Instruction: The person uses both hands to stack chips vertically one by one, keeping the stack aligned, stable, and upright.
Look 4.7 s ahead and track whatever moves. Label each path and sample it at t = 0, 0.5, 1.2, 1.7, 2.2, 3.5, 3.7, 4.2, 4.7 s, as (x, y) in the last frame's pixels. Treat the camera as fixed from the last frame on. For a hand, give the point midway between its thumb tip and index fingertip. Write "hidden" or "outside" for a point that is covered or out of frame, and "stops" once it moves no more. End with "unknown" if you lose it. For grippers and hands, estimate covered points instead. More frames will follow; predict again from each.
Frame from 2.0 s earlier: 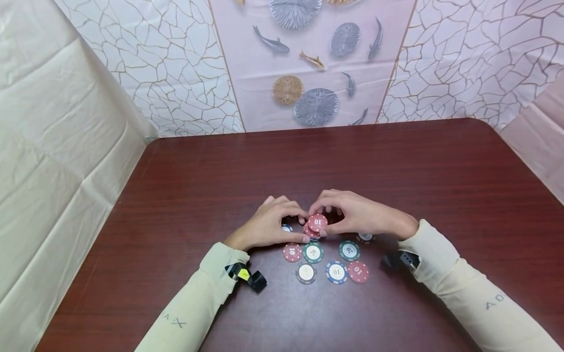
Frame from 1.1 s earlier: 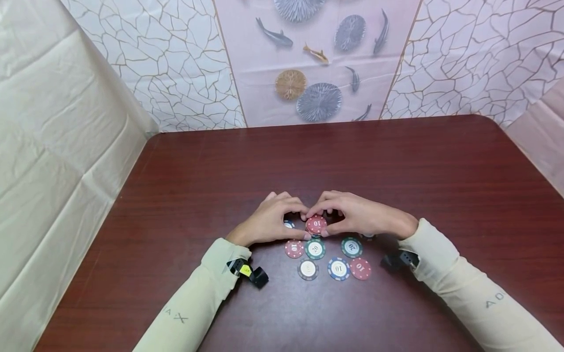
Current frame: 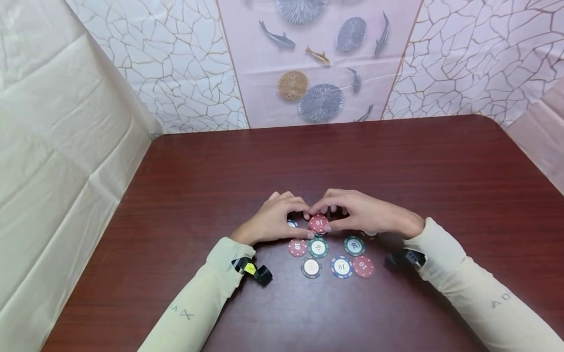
black poker chip: (371, 234) (371, 234) (371, 234) (372, 230) (371, 229) (362, 224) (356, 223) (336, 218) (321, 221)
right hand: (321, 220) (358, 209) (376, 227) (375, 230) (372, 229) (362, 225) (357, 224) (339, 221) (323, 224)

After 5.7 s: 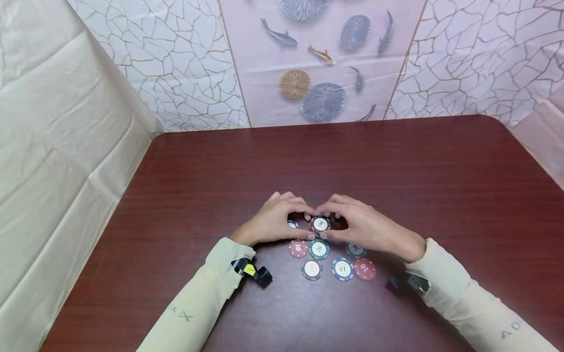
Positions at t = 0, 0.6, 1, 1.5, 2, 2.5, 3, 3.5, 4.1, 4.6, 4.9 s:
red poker chip: (365, 269) (365, 269) (365, 269) (365, 269) (366, 268) (365, 267) (364, 272) (364, 273) (368, 274) (364, 265) (361, 258)
right hand: (322, 225) (341, 219) (365, 235) (368, 262) (368, 267) (367, 268) (364, 272) (362, 272) (366, 274) (363, 266) (360, 260)

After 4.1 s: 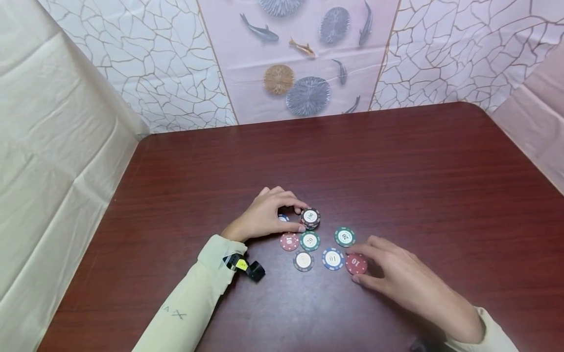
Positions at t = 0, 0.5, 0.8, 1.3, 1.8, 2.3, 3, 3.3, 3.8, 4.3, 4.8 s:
red poker chip: (356, 263) (352, 255) (348, 248) (337, 228) (321, 214) (313, 214) stops
right hand: (354, 263) (350, 255) (347, 249) (337, 227) (324, 215) (317, 214) (313, 216) (314, 216) (325, 211) (348, 221) (346, 237)

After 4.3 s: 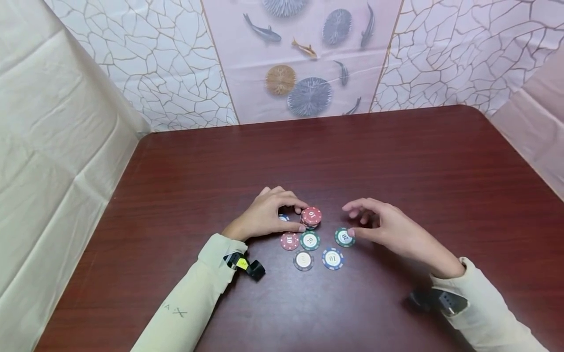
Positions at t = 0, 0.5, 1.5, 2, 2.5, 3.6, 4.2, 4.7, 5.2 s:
green poker chip: (345, 237) (343, 237) (343, 238) (337, 228) (327, 220) (311, 215) stops
right hand: (349, 221) (346, 237) (344, 240) (339, 230) (330, 221) (314, 216) (315, 211) (332, 221) (335, 255)

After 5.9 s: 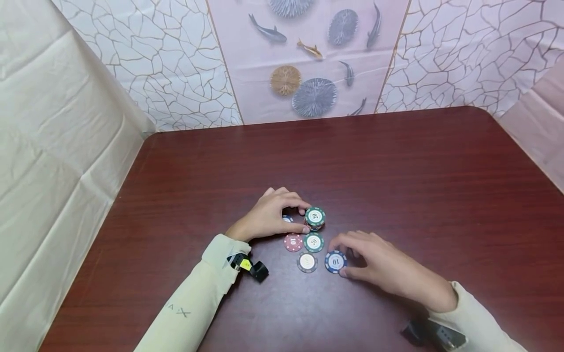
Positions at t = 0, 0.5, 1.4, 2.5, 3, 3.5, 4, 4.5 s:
blue and white poker chip: (336, 261) (335, 260) (333, 234) (316, 214) stops
right hand: (337, 261) (336, 260) (334, 236) (318, 215) (317, 217) (316, 217) (330, 207) (334, 224)

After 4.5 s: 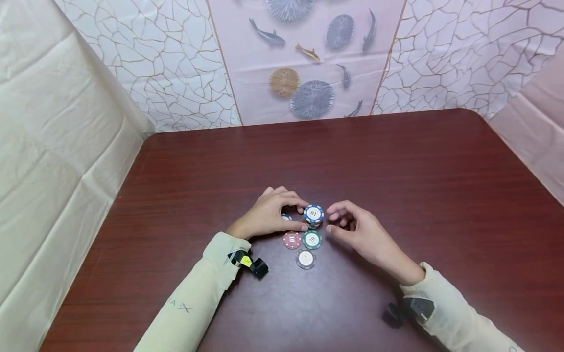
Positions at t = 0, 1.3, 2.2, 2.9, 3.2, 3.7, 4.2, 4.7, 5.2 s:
green poker chip: (312, 240) (314, 240) (320, 245) (320, 226) (318, 215) (313, 213) stops
left hand: (315, 218) (314, 217) (314, 217) (315, 217) (315, 218) (314, 218) (314, 218) (314, 217) (305, 209)
right hand: (332, 221) (319, 241) (321, 245) (322, 226) (320, 217) stops

